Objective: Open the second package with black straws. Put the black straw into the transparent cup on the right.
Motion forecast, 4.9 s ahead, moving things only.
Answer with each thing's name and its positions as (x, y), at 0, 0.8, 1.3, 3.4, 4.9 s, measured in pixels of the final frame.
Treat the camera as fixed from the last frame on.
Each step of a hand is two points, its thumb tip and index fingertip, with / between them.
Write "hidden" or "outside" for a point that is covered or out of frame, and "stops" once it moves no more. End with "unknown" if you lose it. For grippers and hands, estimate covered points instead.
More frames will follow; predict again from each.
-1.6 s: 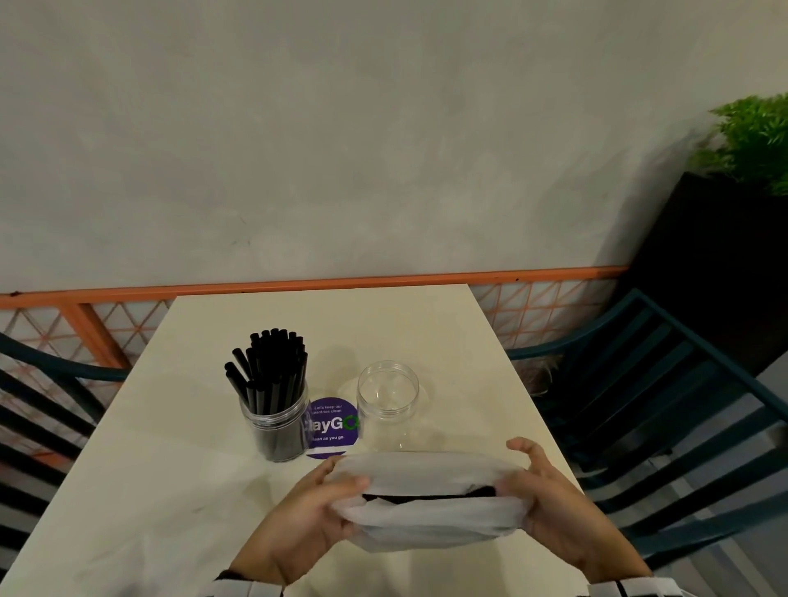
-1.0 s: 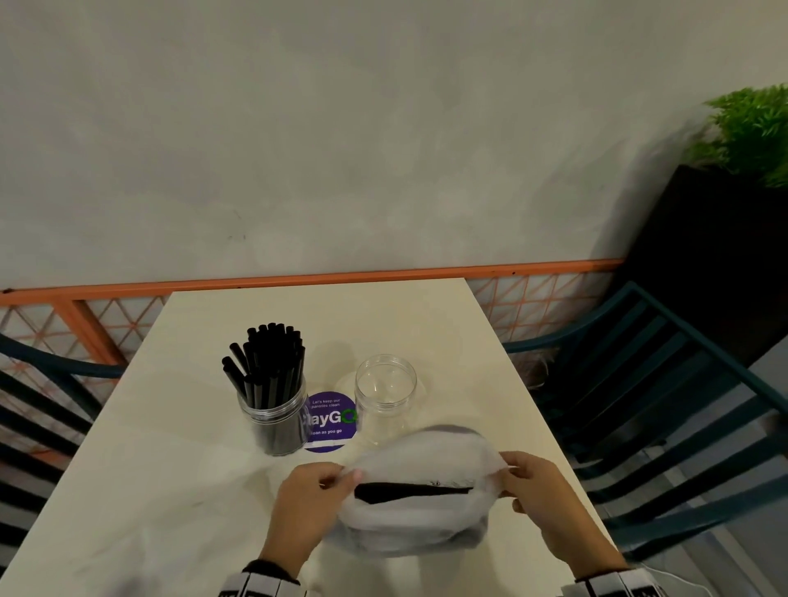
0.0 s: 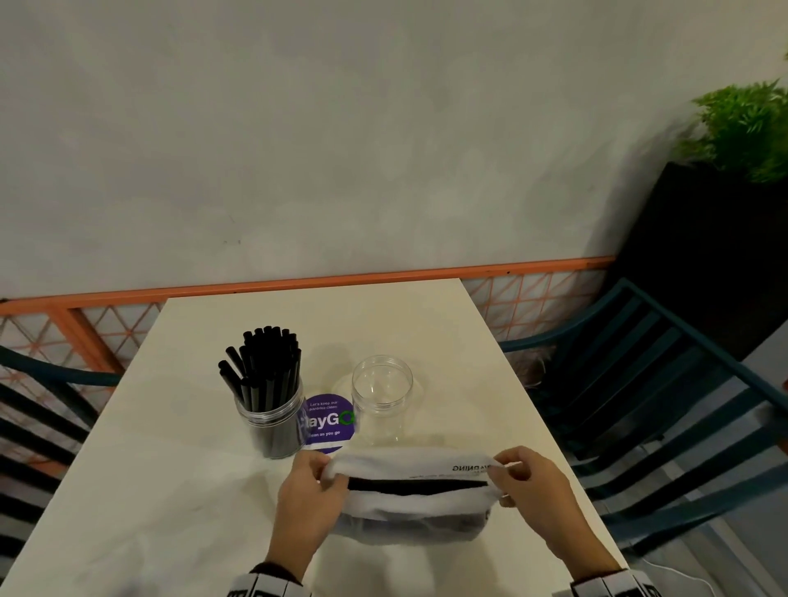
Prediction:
translucent plastic straw bag: (412, 495) (412, 514) (416, 508) (420, 481) (409, 477)
bundle of thin black straws: (412, 492) (410, 509) (413, 499) hidden (441, 459)
left hand: (338, 476)/(333, 463) (348, 479)/(348, 486) (352, 485)/(357, 455) (363, 447)/(370, 419) (391, 449)/(387, 462)
right hand: (492, 466)/(492, 465) (478, 490)/(494, 473) (479, 503)/(454, 488) unknown

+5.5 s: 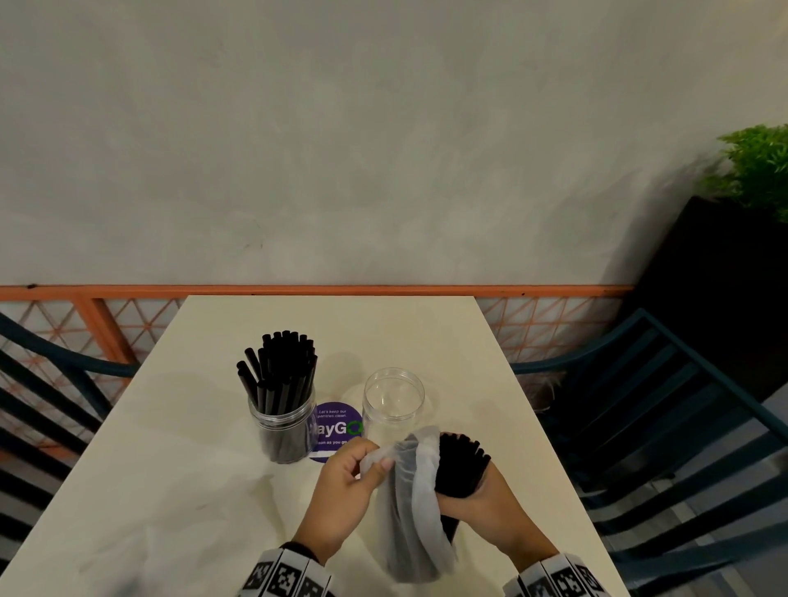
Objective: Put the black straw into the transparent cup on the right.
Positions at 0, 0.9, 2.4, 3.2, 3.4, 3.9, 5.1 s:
translucent plastic straw bag: (412, 505) (414, 508) (392, 516) (427, 491) (424, 487) (424, 484) (434, 514)
bundle of thin black straws: (453, 482) (449, 482) (430, 482) (422, 435) (420, 427) (422, 424) (426, 450)
left hand: (394, 457)/(389, 471) (396, 454)/(403, 463) (365, 459)/(373, 461) (409, 479)/(380, 438) (402, 467)/(387, 444) (421, 485)/(408, 473) (440, 451)/(421, 399)
right hand: (423, 502)/(433, 458) (416, 497)/(436, 447) (420, 574)/(427, 467) (462, 470)/(462, 457) (457, 470)/(457, 461) (449, 472)/(445, 463) (449, 510)/(450, 478)

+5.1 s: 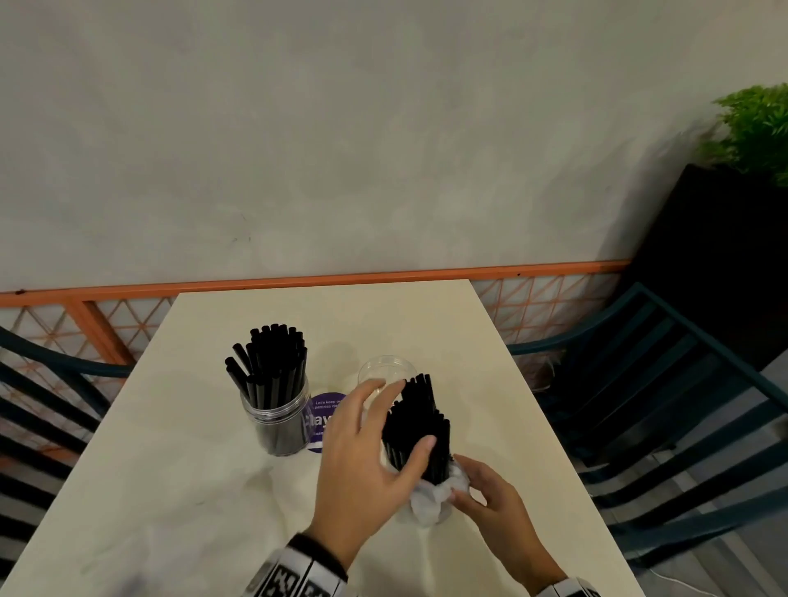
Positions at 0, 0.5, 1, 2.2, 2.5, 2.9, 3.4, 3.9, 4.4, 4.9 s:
translucent plastic straw bag: (431, 499) (447, 504) (455, 511) (463, 300) (465, 305) (453, 300) (429, 324) (419, 305) (389, 264) (353, 408)
bundle of thin black straws: (419, 437) (442, 400) (465, 436) (418, 348) (420, 354) (417, 355) (403, 373) stops
left hand: (430, 438)/(409, 387) (461, 403)/(454, 397) (479, 426)/(466, 422) (405, 379)/(368, 355) (402, 387)/(375, 357) (394, 386)/(377, 358) (406, 390)/(371, 342) (384, 342)/(382, 308) (381, 296)/(372, 288) (255, 430)/(256, 425)
right hand: (446, 494)/(447, 462) (447, 506)/(446, 472) (444, 501)/(452, 479) (445, 327)/(430, 314) (448, 333)/(434, 318) (439, 329)/(422, 314) (421, 368)/(397, 351) (458, 325)/(410, 293) (423, 314)/(415, 294) (434, 388)/(449, 396)

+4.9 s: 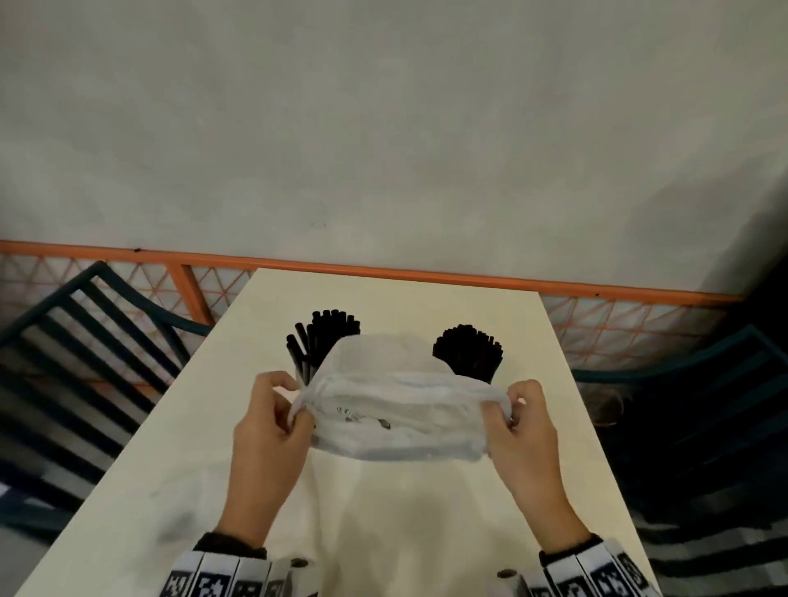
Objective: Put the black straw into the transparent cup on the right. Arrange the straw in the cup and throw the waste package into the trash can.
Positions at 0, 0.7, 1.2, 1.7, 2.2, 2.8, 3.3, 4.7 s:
translucent plastic straw bag: (396, 404) (329, 482) (262, 491) (228, 503) (240, 538) (192, 504) stops
bundle of thin black straws: (468, 354) (468, 354) (468, 354) (468, 354) (468, 354) (468, 354) (460, 372) (446, 371)
left hand: (302, 408)/(304, 404) (201, 540)/(210, 530) (162, 574)/(161, 549) (75, 549)/(69, 531) (180, 584)/(201, 547) (302, 501)/(318, 464) (484, 401)/(430, 335) (469, 393)/(440, 326)
right hand: (483, 403)/(498, 414) (420, 490)/(426, 493) (275, 530)/(280, 511) (205, 567)/(222, 491) (221, 573)/(221, 596) (464, 503)/(458, 492) (462, 405)/(486, 349) (423, 390)/(443, 332)

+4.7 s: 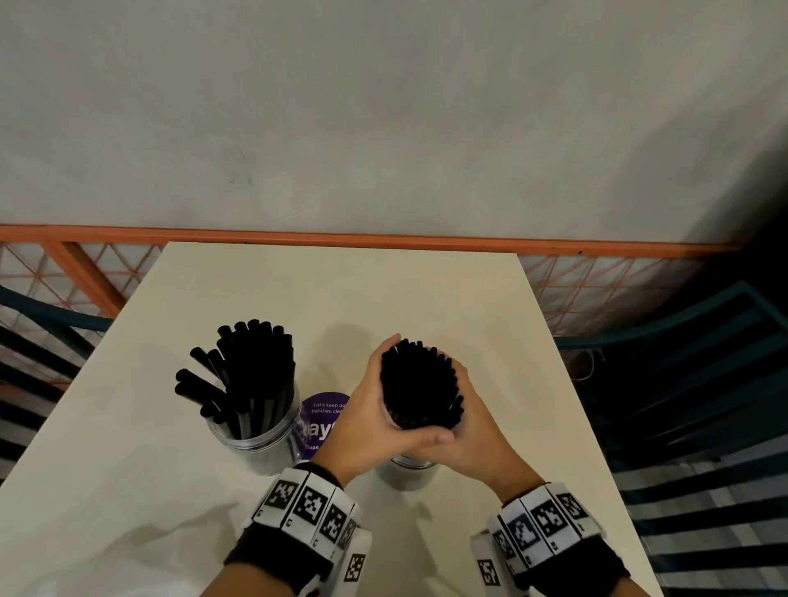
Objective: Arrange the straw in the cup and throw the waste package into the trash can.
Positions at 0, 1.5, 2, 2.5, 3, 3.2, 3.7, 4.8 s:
translucent plastic straw bag: (135, 572) (135, 572) (135, 572) (135, 572) (135, 572) (135, 572) outside outside
bundle of thick black straws: (246, 385) (252, 373) (253, 379) (250, 368) (254, 383) stops
left hand: (454, 435)/(408, 334) (265, 430)/(213, 325) (228, 443)/(194, 323) (254, 410)/(221, 325) (61, 538)/(86, 477) outside outside outside
right hand: (389, 436)/(413, 351) (187, 438)/(251, 324) (216, 449)/(292, 335) (204, 415)/(240, 344) (253, 537)/(253, 524) outside outside outside

